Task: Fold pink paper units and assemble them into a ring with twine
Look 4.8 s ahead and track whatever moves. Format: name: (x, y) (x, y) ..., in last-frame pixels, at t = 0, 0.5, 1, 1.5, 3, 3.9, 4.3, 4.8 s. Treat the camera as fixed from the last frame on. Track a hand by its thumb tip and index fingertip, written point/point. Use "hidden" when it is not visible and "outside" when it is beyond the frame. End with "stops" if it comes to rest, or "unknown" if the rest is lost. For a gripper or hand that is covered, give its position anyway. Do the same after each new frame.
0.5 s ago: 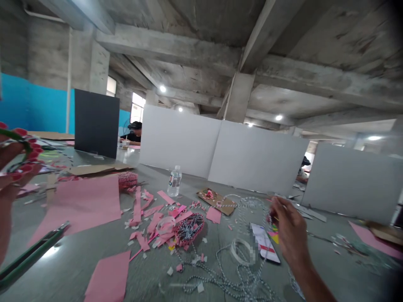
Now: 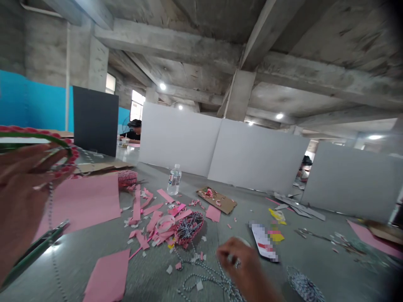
pink folded-paper ring with green lining: hidden (181, 205) (192, 224) (198, 232) (195, 219) (202, 226) (200, 224) (192, 217)
long blue-and-white twine strand: (208, 277) (222, 267) (209, 266) (209, 267) (201, 269) (206, 272) (205, 271) (203, 268)
right hand: (217, 253)/(215, 259) (185, 271)/(183, 273) (217, 232)/(209, 228) (216, 228)/(214, 224) (207, 244)/(205, 241) (209, 245)/(199, 237) (209, 243)/(206, 235) (206, 252)/(200, 245)

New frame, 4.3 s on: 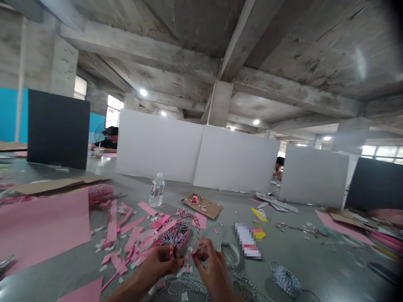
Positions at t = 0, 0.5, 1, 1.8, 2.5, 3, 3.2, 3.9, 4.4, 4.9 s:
pink folded-paper ring with green lining: (185, 235) (177, 229) (179, 232) (183, 236) (183, 236) (184, 236) (182, 236) (181, 236) (179, 236) (184, 240)
left hand: (184, 261)/(179, 262) (180, 249)/(175, 249) (181, 257)/(180, 250) (186, 271)/(183, 257) (186, 269)/(183, 256) (187, 272)/(184, 260) (186, 267)/(181, 259) (184, 269)/(182, 260) (184, 263)/(181, 259) (185, 275)/(183, 265)
right hand: (196, 253)/(192, 246) (191, 264)/(185, 258) (196, 259)/(185, 253) (191, 263)/(182, 262) (192, 263)/(185, 261) (193, 266)/(182, 258) (190, 269)/(180, 260) (186, 271)/(180, 268) (190, 257)/(181, 252) (187, 265)/(187, 266)

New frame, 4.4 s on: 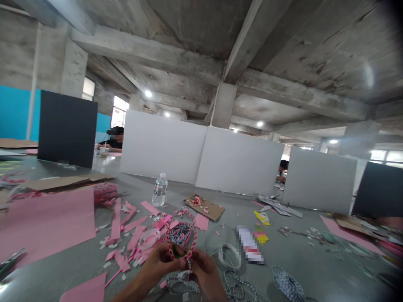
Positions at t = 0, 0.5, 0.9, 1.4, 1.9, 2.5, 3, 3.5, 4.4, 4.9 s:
long blue-and-white twine strand: (192, 285) (191, 287) (191, 286) (195, 285) (199, 284) (196, 285) (204, 283) (198, 285) (199, 284) (199, 281)
left hand: (186, 262)/(183, 259) (187, 275)/(185, 265) (188, 273)/(186, 261) (184, 256)/(182, 252) (183, 254)/(181, 251) (184, 254)/(184, 242) (183, 254)/(183, 238) stops
right hand: (192, 257)/(183, 252) (188, 265)/(189, 266) (191, 264)/(188, 265) unknown

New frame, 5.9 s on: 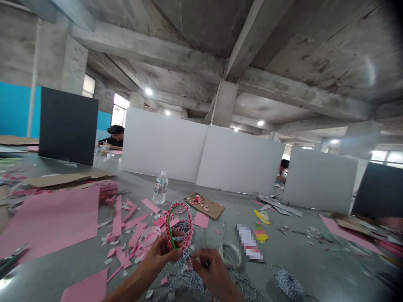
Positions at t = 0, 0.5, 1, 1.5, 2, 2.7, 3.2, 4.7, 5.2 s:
pink folded-paper ring with green lining: (179, 226) (180, 227) (181, 229) (180, 228) (180, 228) (180, 226) (181, 227) (170, 219) (169, 219)
long blue-and-white twine strand: (193, 278) (195, 281) (196, 281) (196, 281) (197, 281) (195, 280) (198, 281) (208, 273) (190, 280)
left hand: (183, 250)/(184, 235) (183, 250)/(183, 236) (183, 252)/(184, 237) (183, 251)/(183, 238) (182, 253)/(184, 240) (180, 249)/(182, 237) (180, 250)/(181, 237) (171, 234)/(164, 243) (169, 233)/(160, 245)
right hand: (191, 260)/(191, 258) (198, 249)/(202, 251) (206, 242)/(210, 253) (210, 241)/(210, 253) (198, 247)/(200, 256) (193, 260)/(195, 260) (212, 236)/(213, 249) (246, 223)/(250, 225) (203, 283)/(208, 273)

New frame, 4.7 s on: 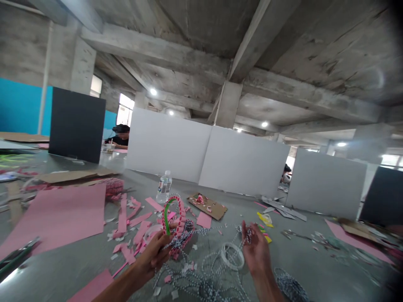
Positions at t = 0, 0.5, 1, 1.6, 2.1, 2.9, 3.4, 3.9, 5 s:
pink folded-paper ring with green lining: (174, 218) (174, 218) (174, 217) (171, 215) (168, 214) (160, 206) (157, 205) stops
long blue-and-white twine strand: (211, 273) (194, 279) (196, 279) (199, 279) (204, 274) (212, 273) stops
left hand: (176, 233)/(168, 241) (174, 231)/(164, 243) (173, 232)/(173, 236) (172, 229)/(171, 230) (170, 229)/(170, 230) (163, 221)/(163, 220) (161, 217)/(159, 218) (161, 217)/(152, 226) (162, 217)/(156, 224)
right hand: (250, 225)/(254, 227) (206, 282)/(211, 272) unknown

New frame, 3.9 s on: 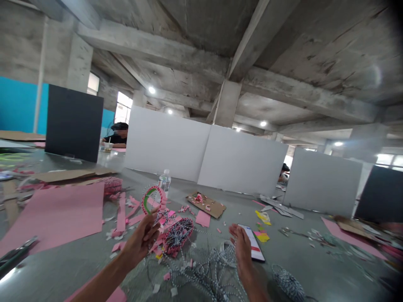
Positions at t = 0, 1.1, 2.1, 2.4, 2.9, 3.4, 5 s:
left hand: (160, 215)/(151, 224) (161, 215)/(155, 223) (158, 211)/(155, 220) (158, 212)/(155, 219) (157, 211)/(151, 221) (158, 213)/(150, 220) (162, 216)/(160, 215)
right hand: (233, 229)/(232, 226) (238, 223)/(240, 237) (225, 233)/(232, 235) (222, 229)/(221, 236) (238, 219)/(235, 223) (244, 252)/(247, 262) unknown

